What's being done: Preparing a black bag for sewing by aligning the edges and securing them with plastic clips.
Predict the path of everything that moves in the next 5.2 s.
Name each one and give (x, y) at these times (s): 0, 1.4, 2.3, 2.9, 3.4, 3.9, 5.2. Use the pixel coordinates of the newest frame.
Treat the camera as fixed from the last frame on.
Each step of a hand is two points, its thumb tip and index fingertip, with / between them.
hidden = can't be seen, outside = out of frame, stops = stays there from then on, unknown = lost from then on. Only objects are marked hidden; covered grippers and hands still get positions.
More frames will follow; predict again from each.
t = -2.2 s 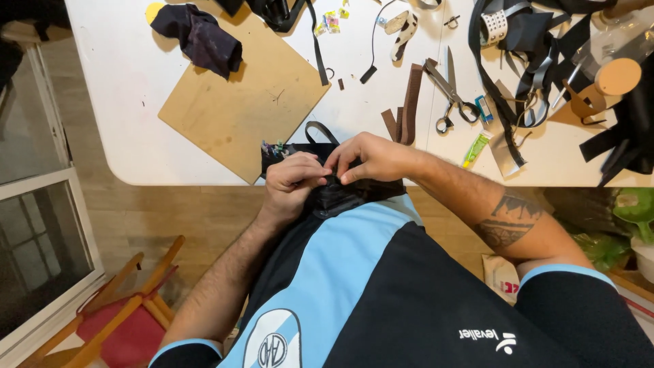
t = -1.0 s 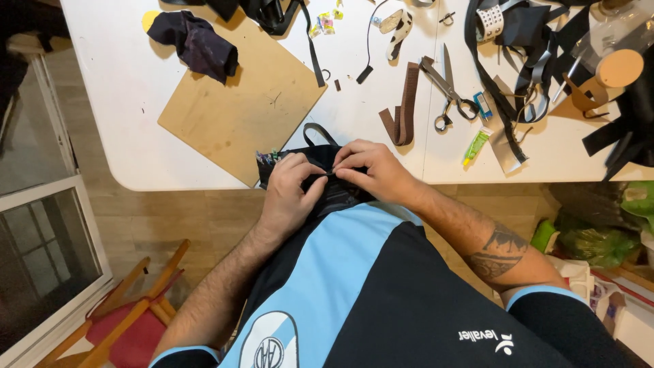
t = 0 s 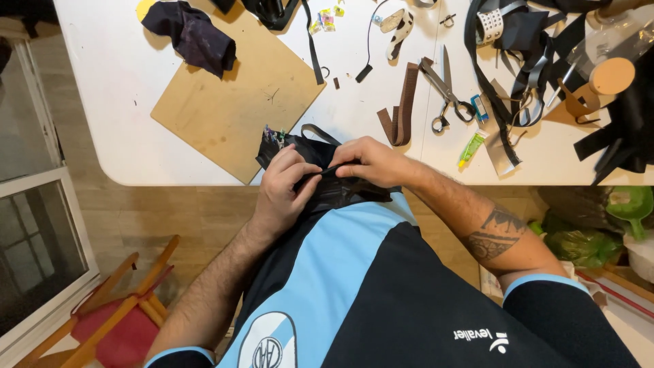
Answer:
black fabric bag: (329, 178) (310, 150) (308, 170) (293, 180) (288, 180) (291, 180) (306, 167)
left hand: (319, 173)/(320, 170) (286, 158)/(286, 160) (291, 164)/(290, 165) (264, 170)/(268, 159) (273, 165)/(274, 158) (279, 163)/(280, 159) (268, 168)/(271, 168)
right hand: (333, 174)/(329, 172) (328, 32)/(328, 27) (300, 163)/(293, 151) (278, 170)/(286, 167) (278, 168)/(284, 170) (277, 168)/(283, 169) (352, 30)/(351, 29)

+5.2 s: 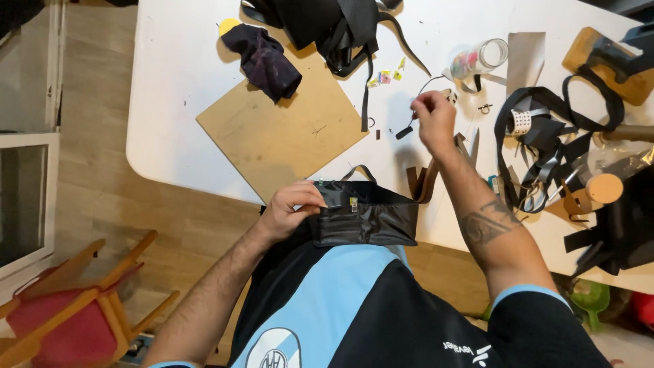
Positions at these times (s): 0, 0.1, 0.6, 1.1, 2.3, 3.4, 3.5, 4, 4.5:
black fabric bag: (360, 215) (362, 215) (362, 229) (359, 214) (374, 225) (379, 221) (371, 220) (375, 226) (376, 227)
yellow plastic clip: (354, 203) (355, 204) (357, 214) (353, 201) (407, 217) (383, 199) (371, 198) hidden hidden
blue plastic clip: (414, 110) (390, 130) (341, 208) (337, 200) hidden (369, 198) (355, 197) hidden hidden
yellow plastic clip: (398, 76) (398, 76) (398, 76) (395, 77) (377, 210) (346, 205) (334, 201) hidden hidden
left hand: (324, 207)/(326, 208) (325, 207)/(328, 206) (328, 211)/(329, 211) (320, 204)/(326, 201) (383, 211)/(361, 204) (345, 205)/(341, 191) (330, 202)/(334, 186) (371, 212)/(368, 199) (368, 227)/(361, 220)
right hand: (415, 102)/(415, 101) (390, 129)/(390, 123) (340, 215)/(338, 206) (399, 93)/(394, 76) (384, 201)/(386, 193) (417, 199)/(409, 183) (400, 212)/(395, 200) (389, 219)/(400, 214) (397, 234)/(415, 232)

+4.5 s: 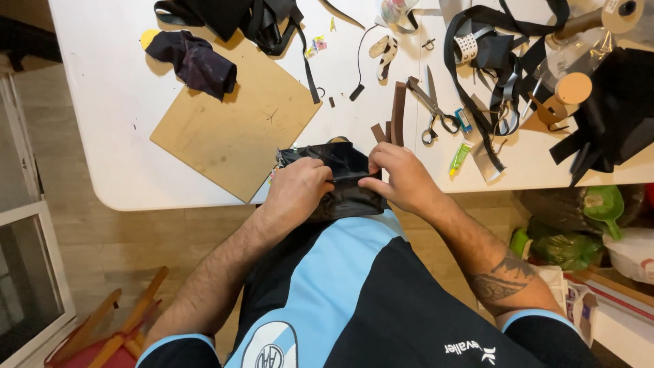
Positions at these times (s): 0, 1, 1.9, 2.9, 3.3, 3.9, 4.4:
black fabric bag: (339, 182) (337, 180) (341, 183) (317, 166) (327, 173) (335, 190) (337, 192)
yellow-green plastic clip: (318, 40) (318, 40) (318, 40) (334, 56) (339, 61) (362, 156) (357, 182)
left hand: (333, 186)/(325, 182) (328, 183)/(319, 177) (340, 169)/(325, 173) (329, 160)/(317, 170) (335, 166)/(320, 173) (344, 181)/(330, 186) (344, 181)/(331, 186)
right hand: (359, 182)/(375, 174) (351, 169)/(357, 166) (361, 164)/(365, 163) (321, 54)/(321, 50) (339, 58)/(338, 52) (365, 158)/(363, 151) (362, 181)/(357, 177)

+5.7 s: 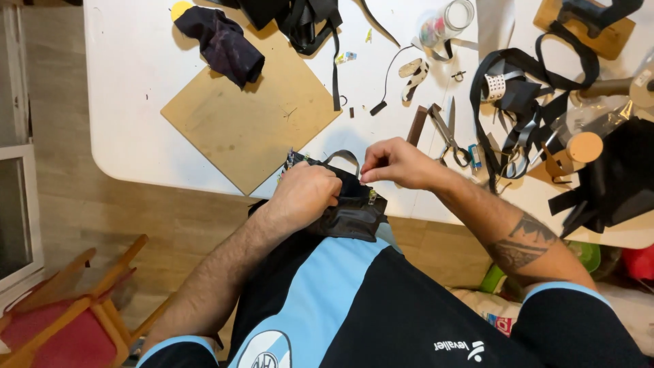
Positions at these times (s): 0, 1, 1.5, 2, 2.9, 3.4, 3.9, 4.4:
black fabric bag: (345, 204) (344, 217) (340, 218) (340, 150) (326, 159) stops
yellow-green plastic clip: (372, 196) (371, 215) hidden hidden hidden (342, 213) (350, 208) (349, 211)
pink plastic clip: (361, 178) (355, 205) (348, 202) (302, 190) (317, 205) (323, 212) (335, 211) (333, 213)
left hand: (337, 203)/(330, 195) (337, 209)/(325, 205) (326, 208)/(324, 199) (300, 172)/(290, 177) (361, 116)/(363, 115) (325, 101)/(321, 107) (317, 108)/(310, 114) (315, 106)/(313, 112)
right hand: (361, 185)/(360, 178) (351, 202)/(355, 201) (350, 216)/(358, 211) (308, 203)/(316, 199) (363, 153)/(376, 135) (349, 133)/(361, 117) (341, 126)/(345, 118) (357, 123)/(361, 122)

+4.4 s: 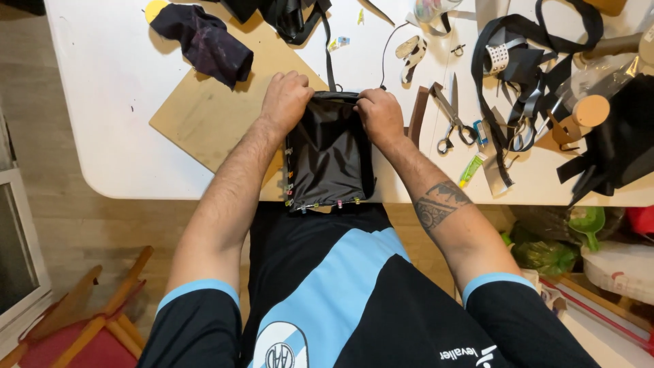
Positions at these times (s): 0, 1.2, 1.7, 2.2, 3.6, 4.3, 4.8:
yellow-green plastic clip: (357, 201) (341, 207) (339, 200) (339, 203) (340, 206) (344, 194) (345, 199)
pink plastic clip: (339, 203) (324, 207) (323, 200) (323, 203) (324, 206) (327, 195) (327, 200)
blue plastic clip: (343, 41) (343, 41) (345, 70) (346, 100) hidden (356, 102) (356, 106)
yellow plastic clip: (332, 45) (332, 45) (332, 45) (332, 45) (338, 97) (332, 98) hidden
yellow plastic clip: (361, 17) (361, 17) (361, 17) (361, 17) (361, 17) (361, 17) (357, 59)
left hand: (308, 93)/(306, 100) (343, 108)/(334, 104) (338, 100)/(329, 103) (345, 102)/(333, 106) (330, 103)/(325, 103) (311, 95)/(304, 72) (336, 105)/(337, 93)
right hand: (354, 107)/(359, 106) (362, 114)/(364, 107) (347, 43)/(345, 39) (350, 100)/(357, 95) (343, 95)/(340, 91) (351, 22)/(368, 14) (360, 57)/(358, 50)

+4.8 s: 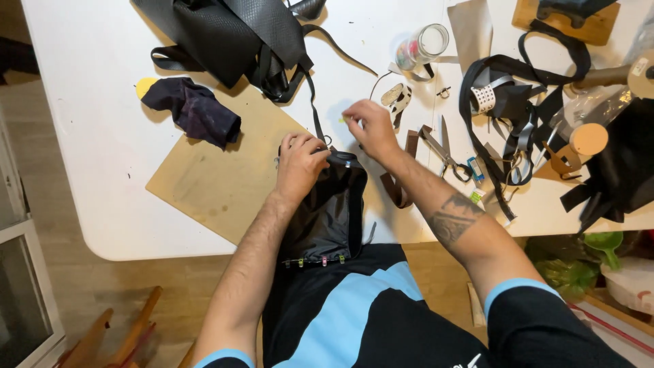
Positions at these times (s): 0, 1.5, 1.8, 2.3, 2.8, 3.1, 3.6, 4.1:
black fabric bag: (325, 206) (318, 207) (346, 240) (344, 253) (351, 249) (348, 248) (349, 250) (357, 238)
yellow-green plastic clip: (341, 259) (317, 272) hidden hidden hidden hidden hidden hidden
blue plastic clip: (347, 164) (368, 156) hidden hidden hidden hidden hidden hidden
yellow plastic clip: (344, 119) (340, 148) hidden hidden hidden hidden hidden hidden
left hand: (327, 164)/(327, 154) (313, 271)/(316, 269) (285, 252)/(282, 254) (297, 244)/(299, 240) (303, 240)/(301, 238) (296, 241)/(295, 235) (317, 244)/(301, 226) (305, 235)/(303, 227)
right hand: (346, 120)/(343, 114) (377, 167)/(383, 167) (418, 227)/(427, 235) (354, 258)/(358, 246) (338, 262)/(331, 254) (326, 248)/(330, 246) (330, 224)/(331, 222) (421, 205)/(417, 207)

